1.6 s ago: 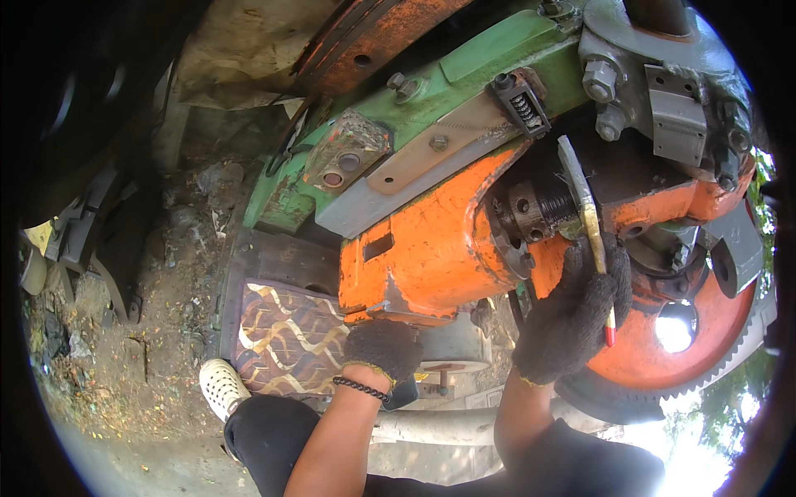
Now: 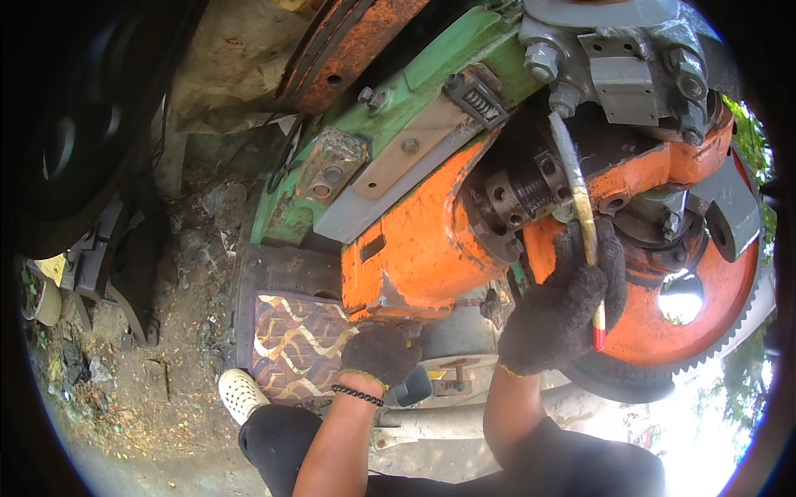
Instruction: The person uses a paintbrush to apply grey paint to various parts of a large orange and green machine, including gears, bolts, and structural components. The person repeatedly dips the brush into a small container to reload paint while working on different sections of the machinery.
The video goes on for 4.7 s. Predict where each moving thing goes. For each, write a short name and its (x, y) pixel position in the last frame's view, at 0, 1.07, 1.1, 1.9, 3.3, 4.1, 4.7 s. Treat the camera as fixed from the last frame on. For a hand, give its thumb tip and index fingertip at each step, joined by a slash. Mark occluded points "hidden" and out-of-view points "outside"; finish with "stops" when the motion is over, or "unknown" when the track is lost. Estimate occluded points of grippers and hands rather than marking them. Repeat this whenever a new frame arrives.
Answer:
paintbrush with red-tipped wooden handle: (586, 221) (513, 424) (507, 419) (402, 380) (429, 407) (586, 330) (640, 301)
left hand: (406, 343)/(399, 334) (365, 385)/(346, 379) (365, 385)/(345, 380) (391, 421)/(377, 418) (369, 427)/(362, 414) (334, 424)/(339, 400) (288, 393)/(284, 372)
right hand: (588, 258)/(599, 230) (513, 429)/(511, 418) (506, 425)/(505, 413) (400, 381)/(396, 382) (424, 405)/(425, 407) (594, 353)/(586, 338) (637, 316)/(639, 305)

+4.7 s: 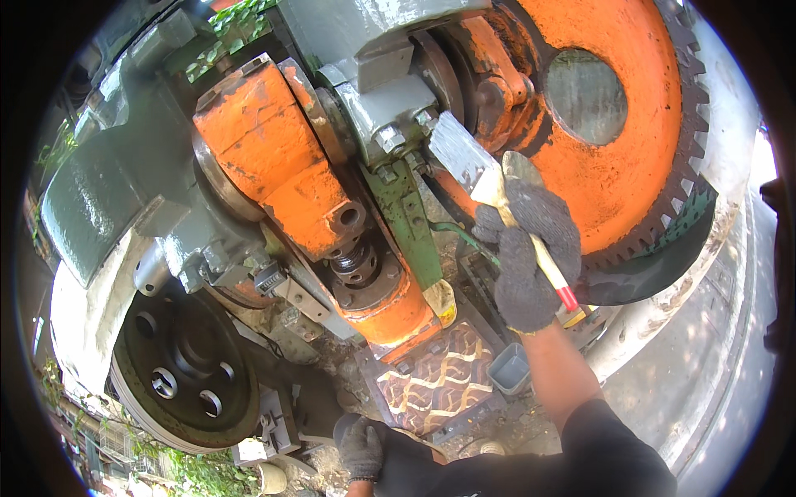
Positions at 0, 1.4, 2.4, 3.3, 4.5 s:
paintbrush with red-tipped wooden handle: (504, 209) (475, 180) (524, 132) (483, 186) (486, 205)
left hand: (370, 429)/(365, 419) (396, 421)/(391, 411) (395, 418)/(389, 407) (394, 421)/(389, 410) (379, 426)/(373, 415)
right hand: (513, 229)/(512, 209) (458, 174)/(462, 161) (520, 124)/(519, 110) (491, 186)/(488, 170) (480, 211)/(486, 196)

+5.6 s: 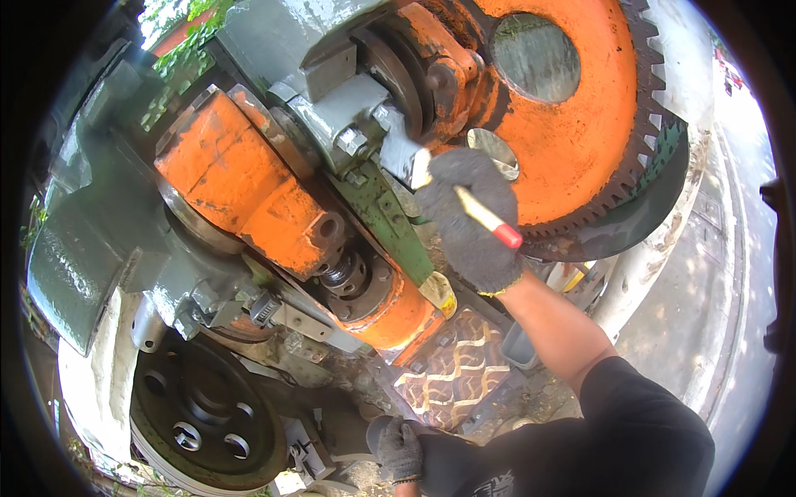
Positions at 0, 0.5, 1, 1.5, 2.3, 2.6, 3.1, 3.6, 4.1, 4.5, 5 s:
paintbrush with red-tipped wooden handle: (445, 181) (440, 174) (419, 192) (406, 197) (427, 156) (427, 197) (502, 288) (470, 145) (461, 118) (451, 109) (453, 111)
left hand: (405, 425)/(399, 417) (408, 425)/(401, 418) (420, 418)/(413, 407) (423, 418)/(416, 408) (414, 423)/(406, 414) (416, 422)/(407, 412) (407, 421)/(401, 411) (405, 418)/(398, 408) (395, 433)/(390, 426) (394, 431)/(387, 423) (396, 425)/(390, 417)
right hand: (440, 188)/(443, 171) (435, 167)/(435, 147) (412, 196)/(400, 183) (404, 200)/(391, 189) (414, 161)/(408, 147) (415, 206)/(414, 191) (503, 290)/(492, 261) (488, 143)/(479, 130) (470, 100)/(462, 102) (452, 95)/(447, 94) (448, 111)/(442, 103)

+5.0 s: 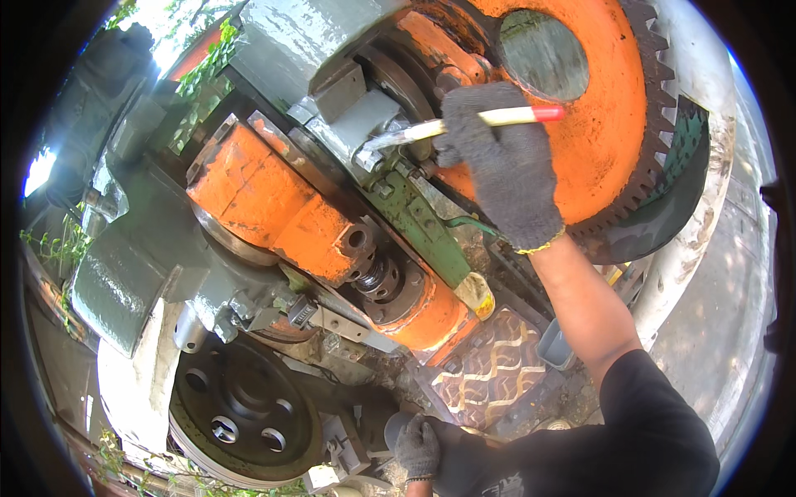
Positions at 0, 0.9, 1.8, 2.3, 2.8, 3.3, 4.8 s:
paintbrush with red-tipped wooden handle: (458, 124) (410, 163) (410, 230) (385, 227) (407, 239) (402, 227) (401, 195)
left hand: (427, 424)/(422, 416) (514, 396)/(510, 393) (533, 369)/(530, 367) (537, 372)/(534, 370) (528, 361)/(526, 360) (528, 361)/(527, 359) (539, 343)/(538, 337)
right hand: (452, 125)/(446, 117) (416, 162)/(408, 143) (420, 224)/(385, 226) (410, 241)/(370, 238) (445, 279)/(395, 256) (430, 276)/(407, 252) (423, 195)/(385, 201)

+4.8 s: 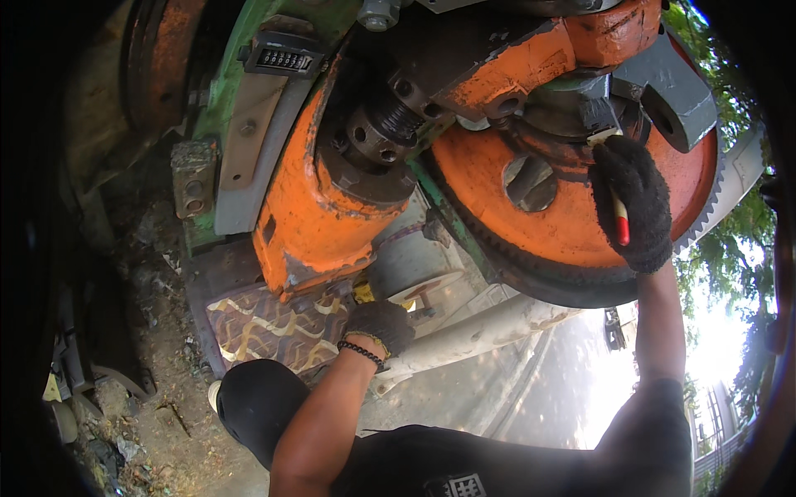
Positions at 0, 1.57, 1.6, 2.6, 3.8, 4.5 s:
paintbrush with red-tipped wooden handle: (609, 164) (548, 190) (537, 176) (521, 176) (524, 167) (546, 165)
left hand: (406, 325)/(396, 319) (339, 369)/(327, 363) (336, 369)/(327, 364) (245, 376)/(225, 357) (236, 390)/(220, 366) (230, 380)/(222, 359)
right hand: (607, 178)/(603, 152) (515, 198)/(537, 182) (514, 198)/(533, 177) (506, 208)/(522, 191) (527, 182)/(519, 165) (552, 174)/(544, 159)

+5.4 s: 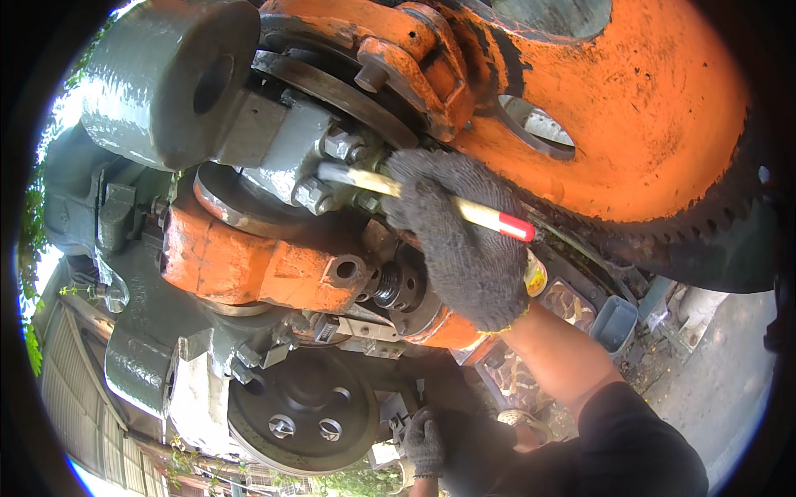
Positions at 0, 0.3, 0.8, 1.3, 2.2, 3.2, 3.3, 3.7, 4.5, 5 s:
paintbrush with red-tipped wooden handle: (417, 195) (426, 175) (418, 184) (440, 197) (444, 197) (437, 221) (446, 228) (431, 209) (432, 215) (435, 224)
left hand: (432, 419)/(432, 410) (434, 420)/(433, 411) (434, 419)/(432, 410) (433, 419)/(432, 411) (436, 420)/(435, 413) (435, 422)/(433, 414) (435, 423)/(433, 414) (438, 423)/(435, 414) (450, 420)/(448, 410) (459, 422)/(456, 413)
right hand: (415, 188)/(403, 173) (464, 162)/(438, 147) (453, 175)/(435, 159) (446, 186)/(433, 172) (474, 205)/(462, 191) (448, 234)/(443, 208) (454, 237)/(451, 210) (440, 220)/(439, 192) (467, 227)/(447, 199) (466, 223)/(448, 195)

